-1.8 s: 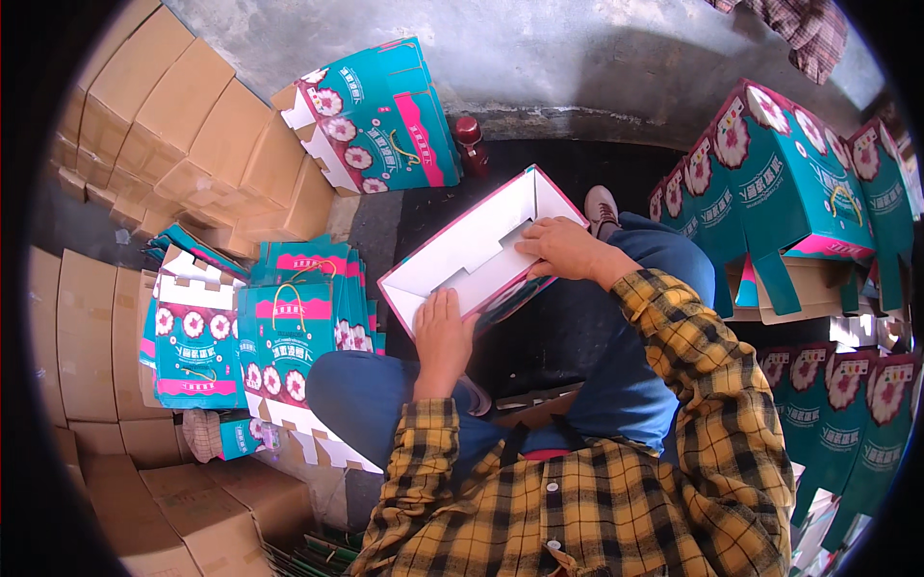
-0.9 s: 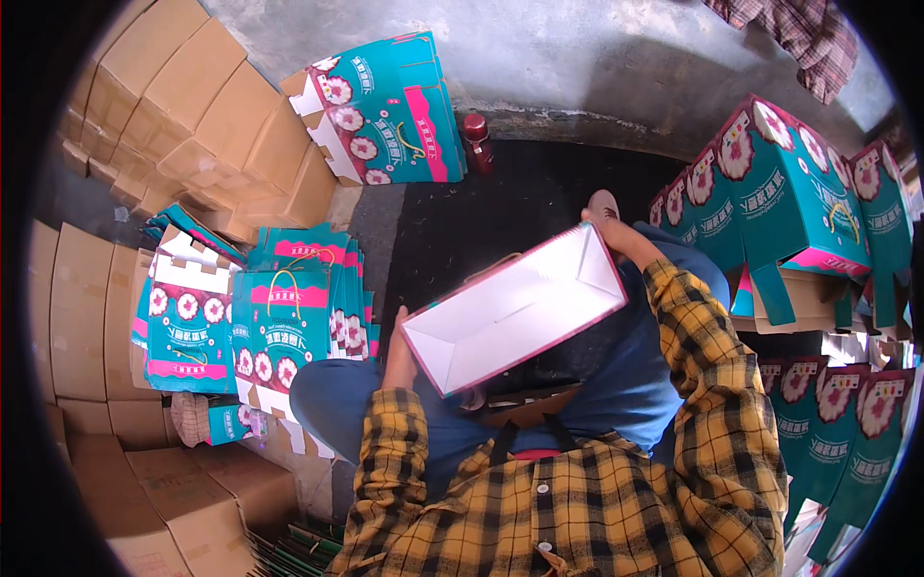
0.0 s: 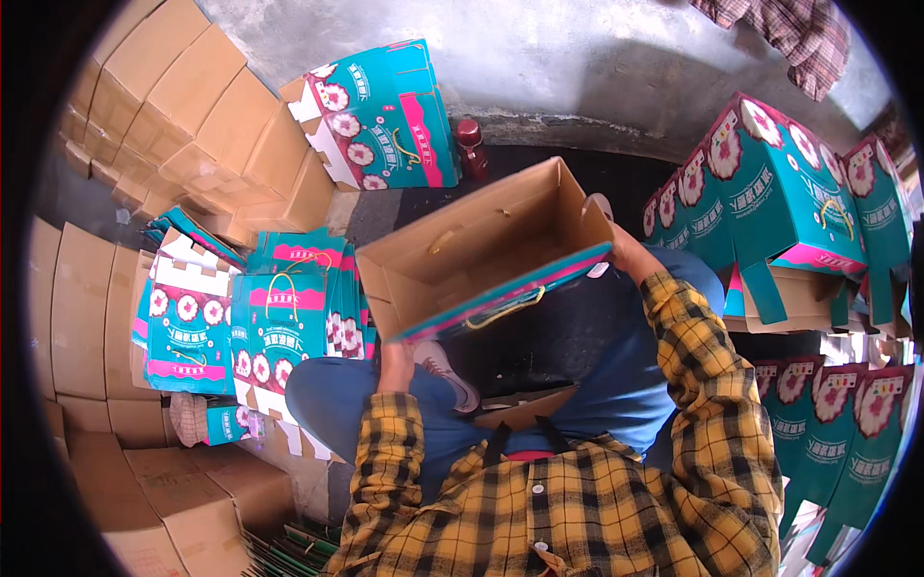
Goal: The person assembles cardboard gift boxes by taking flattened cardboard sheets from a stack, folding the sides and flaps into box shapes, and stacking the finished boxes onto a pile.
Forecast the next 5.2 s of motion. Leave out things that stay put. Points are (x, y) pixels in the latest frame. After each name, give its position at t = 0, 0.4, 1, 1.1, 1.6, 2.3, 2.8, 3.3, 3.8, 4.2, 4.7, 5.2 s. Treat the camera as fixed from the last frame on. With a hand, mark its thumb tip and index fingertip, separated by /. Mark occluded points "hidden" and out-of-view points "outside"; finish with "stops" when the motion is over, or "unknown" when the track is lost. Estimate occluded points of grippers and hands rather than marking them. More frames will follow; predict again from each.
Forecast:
teal and pink cardboard gift box: (488, 257) (491, 275) (478, 276) (476, 276) (487, 280) (496, 285) (486, 285) (495, 285) (490, 266) (541, 167) (805, 165) (830, 192)
left hand: (382, 313)/(399, 303) (391, 300)/(410, 289) (434, 308)/(416, 295) (433, 309)/(416, 295) (422, 311)/(411, 298) (420, 314)/(417, 307) (438, 322)/(431, 312) (410, 303)/(422, 312) (432, 304)/(429, 304) (448, 274)/(429, 252) (755, 234)/(744, 152) (800, 254)/(809, 181)
right hand: (578, 204)/(564, 220) (563, 224)/(556, 238) (521, 245)/(538, 248) (517, 226)/(538, 237) (532, 212)/(550, 208) (550, 254)/(553, 221) (541, 270)/(556, 266) (547, 260)/(574, 230) (543, 240)/(570, 219) (654, 208)/(694, 154) (869, 276)/(875, 258) (879, 293)/(875, 278)

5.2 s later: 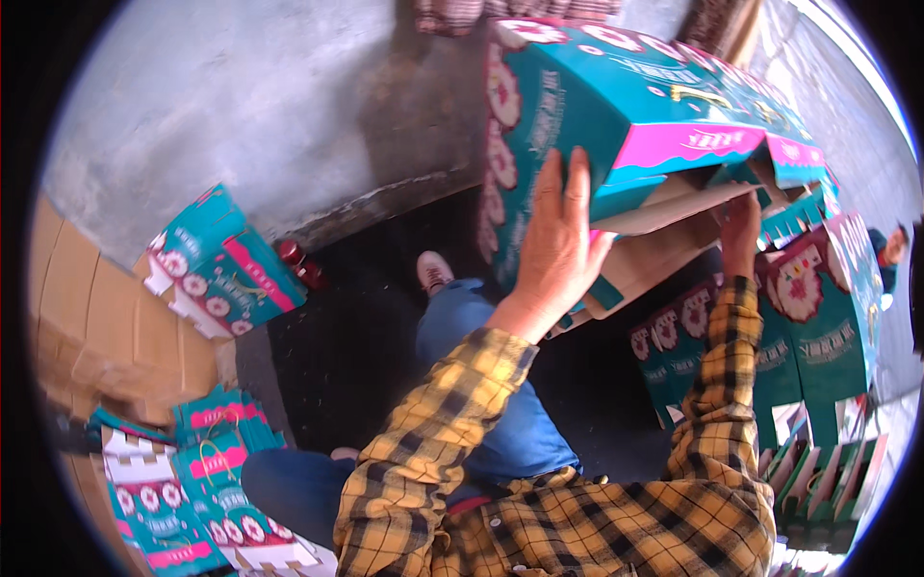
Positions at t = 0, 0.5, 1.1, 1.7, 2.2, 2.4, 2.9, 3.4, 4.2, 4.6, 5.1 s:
teal and pink cardboard gift box: (635, 130) (641, 142) (641, 142) (641, 142) (656, 143) (670, 140) (679, 144) (680, 152) (709, 144) (652, 136) (652, 136)
stack of assembled teal gift boxes: (513, 238) (513, 238) (513, 238) (549, 210) (553, 224) (565, 216) (572, 224) (578, 230) (600, 234) (583, 222) (583, 222)
left hand: (609, 224)/(573, 146) (569, 269)/(557, 204) (474, 357)/(466, 333) (485, 351)/(477, 327) (494, 352)/(483, 330) (500, 354)/(491, 332) (489, 356)/(481, 332) (453, 363)/(449, 340) (395, 377)/(395, 355) (411, 369)/(406, 347) (436, 357)/(431, 338)
right hand: (749, 188)/(739, 177) (700, 265)/(693, 254) (471, 326)/(469, 321) (496, 260)/(495, 269) (507, 247)/(501, 257) (513, 243)/(505, 251) (517, 242)/(511, 263) (530, 241)/(524, 271) (558, 234)/(555, 261) (518, 250)/(511, 259) (612, 279)/(619, 261)

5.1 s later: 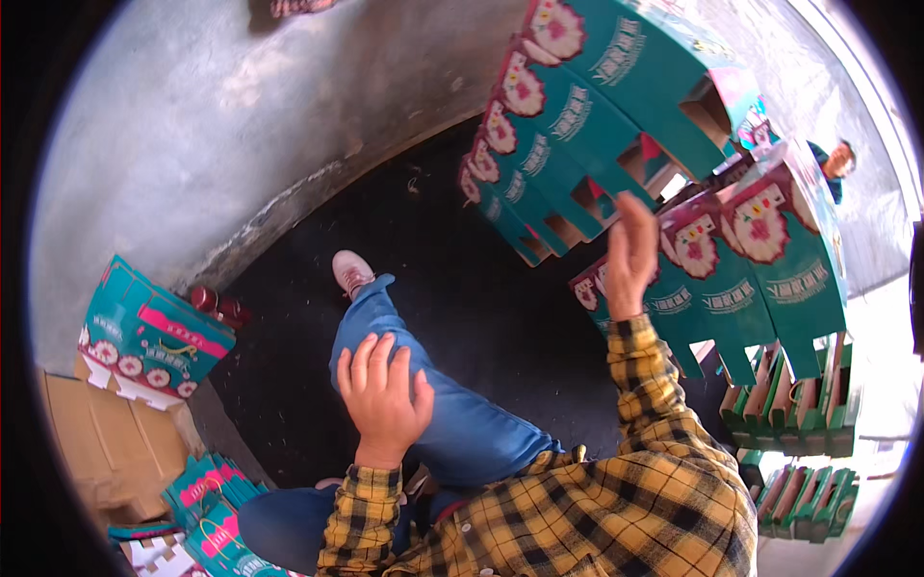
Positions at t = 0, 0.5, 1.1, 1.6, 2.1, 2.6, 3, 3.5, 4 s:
teal and pink cardboard gift box: (227, 548) (227, 548) (227, 548) (227, 548) outside outside (158, 462) (246, 459) (287, 406)
left hand: (419, 370)/(406, 346) (420, 392)/(399, 356) (260, 524)/(228, 514) (290, 570)/(292, 563) outside/(290, 565) outside unknown
right hand: (617, 220)/(623, 196) (676, 175)/(706, 154) (379, 327)/(344, 307) (330, 379)/(305, 360) (338, 372)/(317, 353) (352, 355)/(332, 335) (292, 327)/(249, 270) (289, 420)/(302, 420) (264, 356)/(276, 361)

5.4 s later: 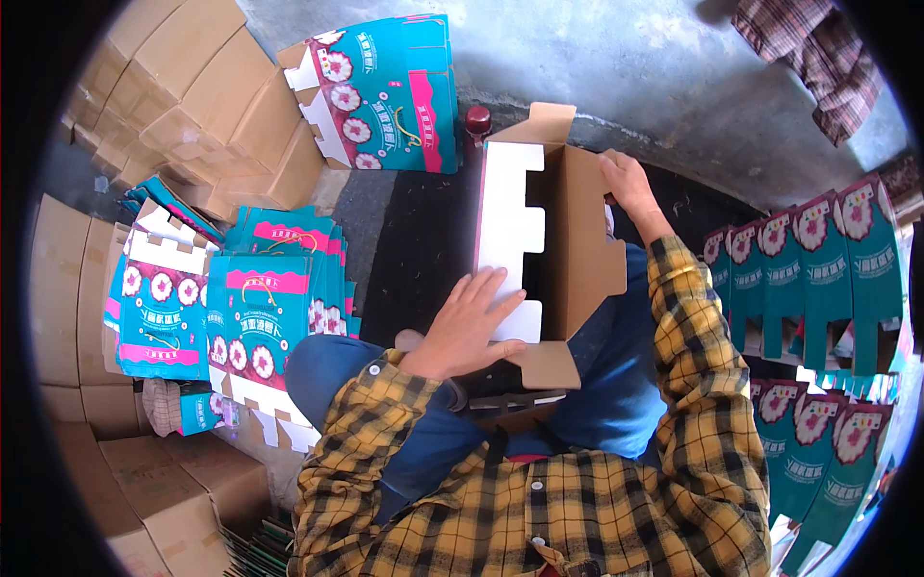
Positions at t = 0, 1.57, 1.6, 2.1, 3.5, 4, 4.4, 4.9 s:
teal and pink cardboard gift box: (546, 245) (488, 259) (487, 261) (489, 267) (496, 227) (518, 279) (513, 290) (516, 295)
left hand: (516, 347)/(516, 294) (450, 309)/(433, 279) (457, 311)/(440, 282) (487, 320)/(461, 295) (378, 296)/(388, 282) (408, 294)/(418, 290) (444, 309)/(431, 300) (436, 310)/(430, 305)
right hand: (595, 152)/(592, 165) (546, 256)/(539, 212) (544, 267)/(533, 221) (546, 284)/(530, 249) (611, 200)/(592, 205) (587, 218)/(578, 239) (552, 254)/(565, 255) (569, 224)/(580, 225)

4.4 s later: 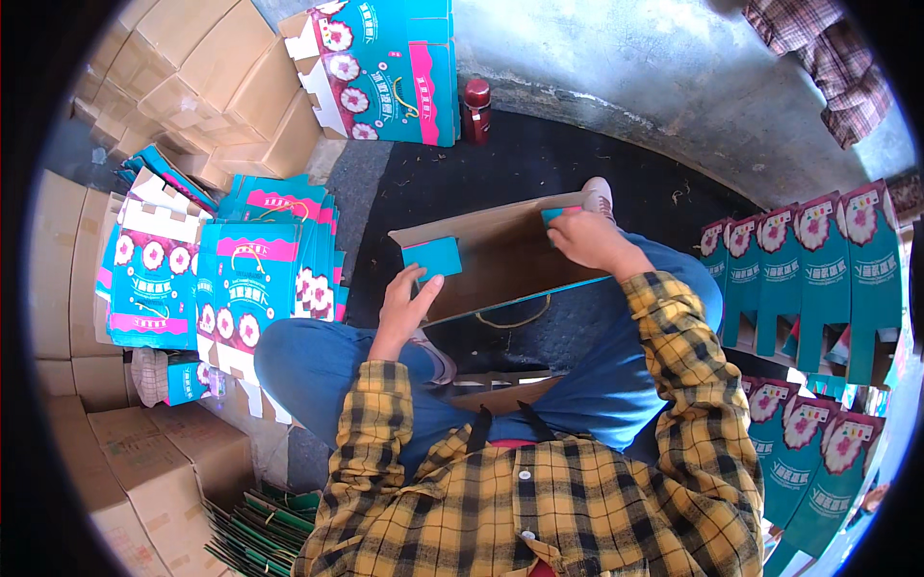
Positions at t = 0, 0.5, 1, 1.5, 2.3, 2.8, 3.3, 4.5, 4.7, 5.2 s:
teal and pink cardboard gift box: (505, 260) (513, 263) (510, 263) (502, 266) (497, 255) (563, 172) (638, 263) (647, 266) (675, 236) (675, 236)
left hand: (433, 276)/(422, 267) (425, 277)/(420, 272) (395, 265)/(411, 265) (439, 297)/(418, 270) (430, 276)/(429, 277) (503, 220)/(483, 194) (589, 285)/(588, 266) (537, 297)/(543, 263) (346, 277)/(346, 242) (304, 318)/(307, 316)
right hand: (549, 228)/(563, 231) (569, 198)/(581, 202) (564, 243)/(582, 209) (565, 232)/(583, 224) (556, 234)/(585, 215) (665, 194)/(692, 164) (683, 313)/(698, 301) (626, 271)/(647, 245) (642, 265)/(651, 247) (592, 220)/(582, 187)

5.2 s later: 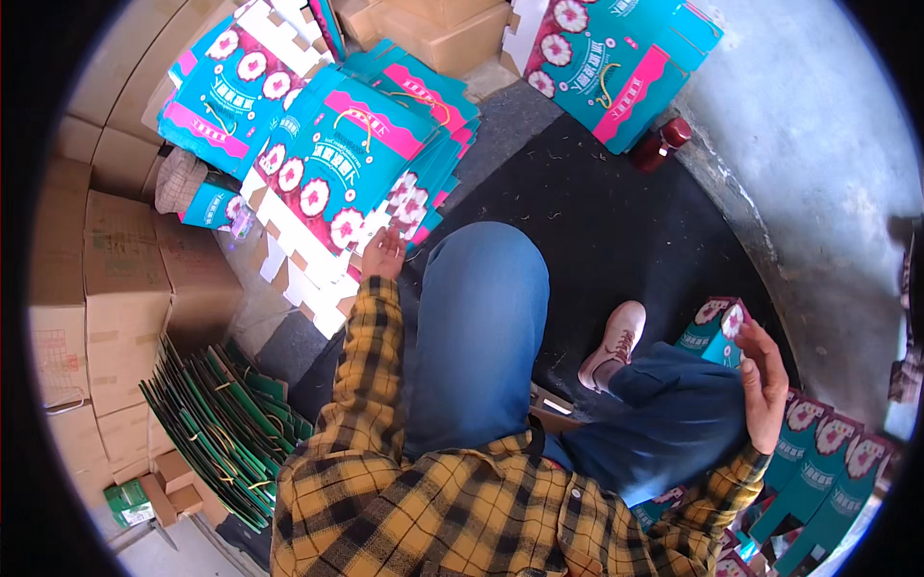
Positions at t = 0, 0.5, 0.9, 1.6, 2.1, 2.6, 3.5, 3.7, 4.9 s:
teal and pink cardboard gift box: (335, 166) (336, 165) (308, 145) (754, 288) (720, 285) (723, 341) (740, 323) (736, 319) (720, 283)
left hand: (379, 227)/(383, 225) (335, 218)/(356, 220) (300, 175)/(310, 174) (563, 182)/(563, 145) (618, 247)/(627, 153) (660, 313)/(681, 251) (603, 381)/(635, 334) (606, 378)/(634, 337) (604, 308)/(610, 293)
right hand: (745, 356)/(752, 322) (727, 347)/(733, 314) (726, 348)/(732, 317) (775, 335)/(803, 300) (743, 295)/(723, 284) (734, 277)/(714, 271) (766, 263)/(751, 264) (765, 264)/(749, 263) (761, 275)/(744, 258)

